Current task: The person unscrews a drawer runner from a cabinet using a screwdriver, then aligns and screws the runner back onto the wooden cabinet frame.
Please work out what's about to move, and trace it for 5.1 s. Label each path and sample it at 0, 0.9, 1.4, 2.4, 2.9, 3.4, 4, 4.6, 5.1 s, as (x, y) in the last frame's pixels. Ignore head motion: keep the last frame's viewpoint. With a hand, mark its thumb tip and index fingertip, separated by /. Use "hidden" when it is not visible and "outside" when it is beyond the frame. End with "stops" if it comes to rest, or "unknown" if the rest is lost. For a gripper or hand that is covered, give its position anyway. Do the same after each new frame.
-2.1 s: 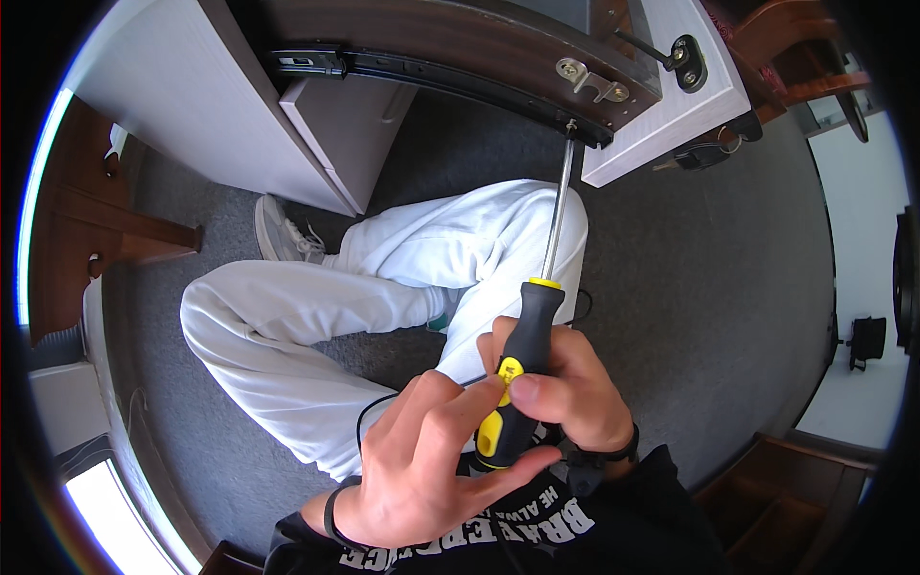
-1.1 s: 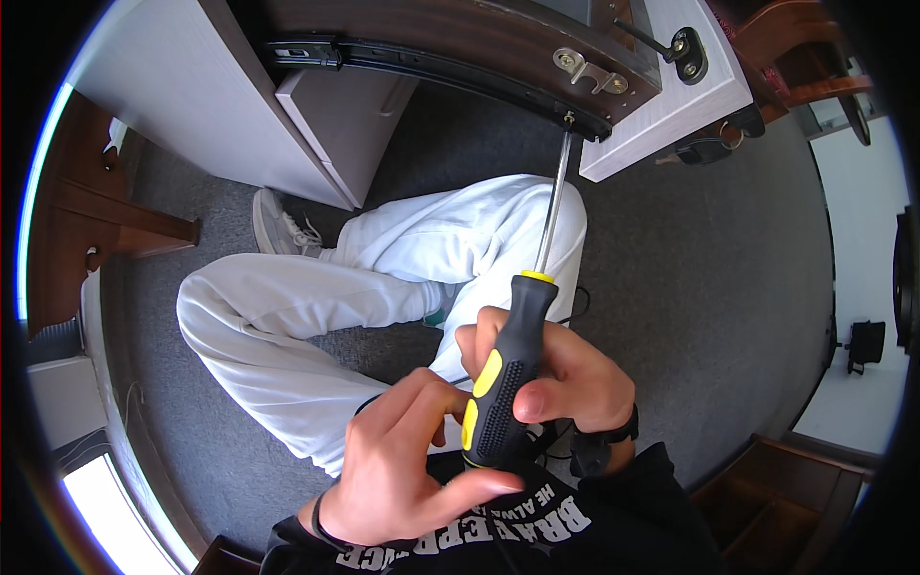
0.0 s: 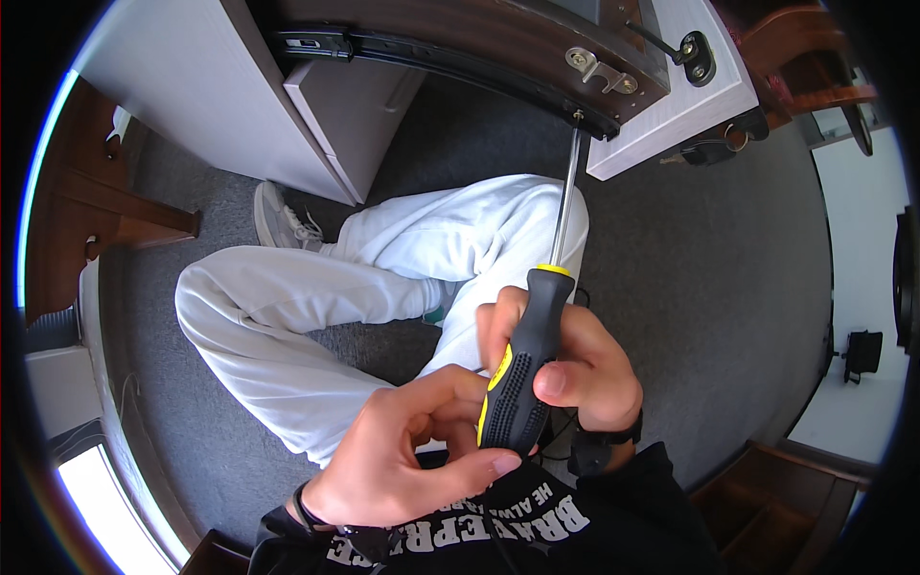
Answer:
black and yellow screwdriver: (545, 305) (543, 296) (553, 300) (576, 298) (576, 297) (570, 291) (571, 294) (494, 279) (508, 289)
small metal screw: (578, 115) (588, 118) (585, 124) (608, 128) (601, 121) (603, 109) (604, 110) (587, 117) (587, 117)
left hand: (518, 461)/(503, 412) (492, 406)/(494, 383) (551, 460)/(504, 381) (537, 411)/(561, 418) (529, 416)/(586, 430) (537, 416)/(586, 416) (555, 407)/(578, 445) (497, 408)/(442, 273) (502, 374)/(527, 338)
right hand: (567, 382)/(524, 374) (487, 421)/(488, 384) (557, 357)/(512, 392) (610, 312)/(537, 366) (584, 338)/(547, 367) (551, 344)/(547, 361) (604, 285)/(537, 336) (620, 120)/(564, 125) (627, 115)/(587, 104)

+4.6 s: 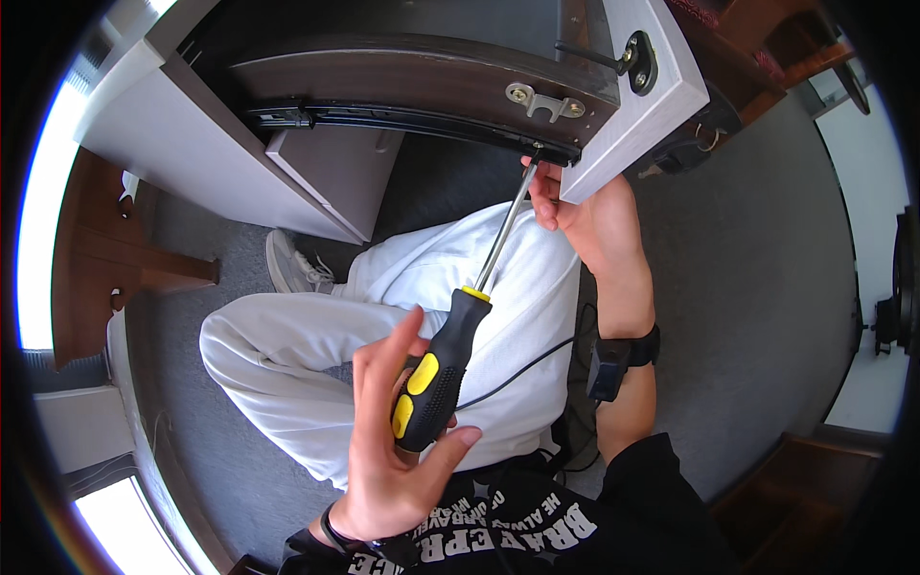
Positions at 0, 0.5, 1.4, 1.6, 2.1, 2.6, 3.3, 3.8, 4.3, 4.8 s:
black and yellow screwdriver: (466, 316) (475, 327) (493, 328) (504, 327) (497, 322) (508, 325) (494, 319) (492, 314) (515, 326) (503, 321)
small metal screw: (538, 147) (538, 147) (538, 147) (538, 147) (538, 147) (530, 143) (529, 137) stops
left hand: (480, 437)/(414, 316) (468, 408)/(502, 370) (501, 404)/(513, 373) (512, 399)/(522, 374) (487, 393)/(517, 362) (462, 365)/(552, 367) (485, 354)/(514, 393) (490, 353)/(495, 385) (523, 326)/(552, 370) (523, 320)/(531, 374)
right hand: (590, 133)/(535, 147) (593, 128)/(547, 124) (598, 124)/(561, 162) (596, 122)/(562, 166) (601, 122)/(567, 186) (602, 119)/(571, 204) (589, 120)/(571, 196) (566, 132)/(550, 182) (554, 139)/(559, 190) (554, 138)/(545, 187)

